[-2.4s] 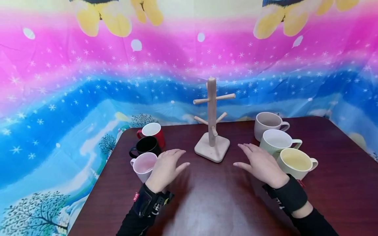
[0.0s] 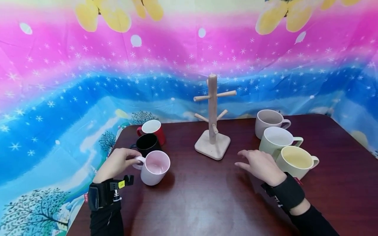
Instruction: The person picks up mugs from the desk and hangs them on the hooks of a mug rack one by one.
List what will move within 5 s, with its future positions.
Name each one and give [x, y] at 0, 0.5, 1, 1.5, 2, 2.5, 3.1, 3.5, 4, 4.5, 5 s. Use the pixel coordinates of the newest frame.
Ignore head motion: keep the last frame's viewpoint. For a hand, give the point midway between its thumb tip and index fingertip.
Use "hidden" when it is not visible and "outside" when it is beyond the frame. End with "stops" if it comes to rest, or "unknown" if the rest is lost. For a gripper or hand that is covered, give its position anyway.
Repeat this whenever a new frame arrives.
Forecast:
pink mug: [155, 168] [162, 168] [173, 165] [194, 168] [220, 166] [224, 166] [222, 163] [224, 164] [230, 155] [229, 144] [225, 144]
left hand: [141, 161] [146, 159] [156, 156] [179, 157] [201, 156] [204, 159] [205, 157] [207, 157] [195, 147] [197, 151] [199, 153]
right hand: [238, 161] [238, 161] [238, 161] [238, 160] [242, 157] [244, 151] [226, 153] [222, 157] [232, 150] [233, 139] [229, 137]

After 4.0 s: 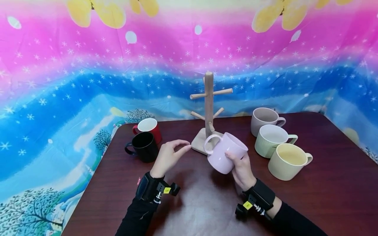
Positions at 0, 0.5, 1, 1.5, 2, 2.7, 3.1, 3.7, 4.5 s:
pink mug: [226, 153] [225, 142] [222, 142] [219, 140] [219, 141] [216, 141] [215, 141] [212, 141] [212, 141]
left hand: [192, 145] [193, 149] [195, 152] [196, 152] [197, 155] [197, 156] [197, 156] [197, 157] [192, 156]
right hand: [228, 148] [229, 137] [226, 135] [223, 134] [223, 136] [221, 136] [227, 134] [247, 123] [253, 119]

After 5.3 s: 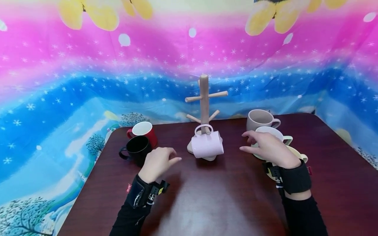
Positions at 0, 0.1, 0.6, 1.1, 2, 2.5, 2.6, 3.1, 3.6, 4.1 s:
left hand: [179, 159] [177, 161] [173, 161] [175, 162] [176, 163] [176, 164] [176, 164] [177, 166] stops
right hand: [243, 144] [242, 145] [237, 149] [236, 150] [235, 152] [235, 143] [234, 138] [224, 107] [210, 79] [201, 85]

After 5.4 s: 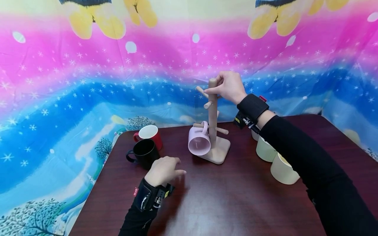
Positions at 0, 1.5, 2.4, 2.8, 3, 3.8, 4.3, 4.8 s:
right hand: [212, 88] [250, 102] [244, 143] [248, 144] [253, 142] [250, 145] stops

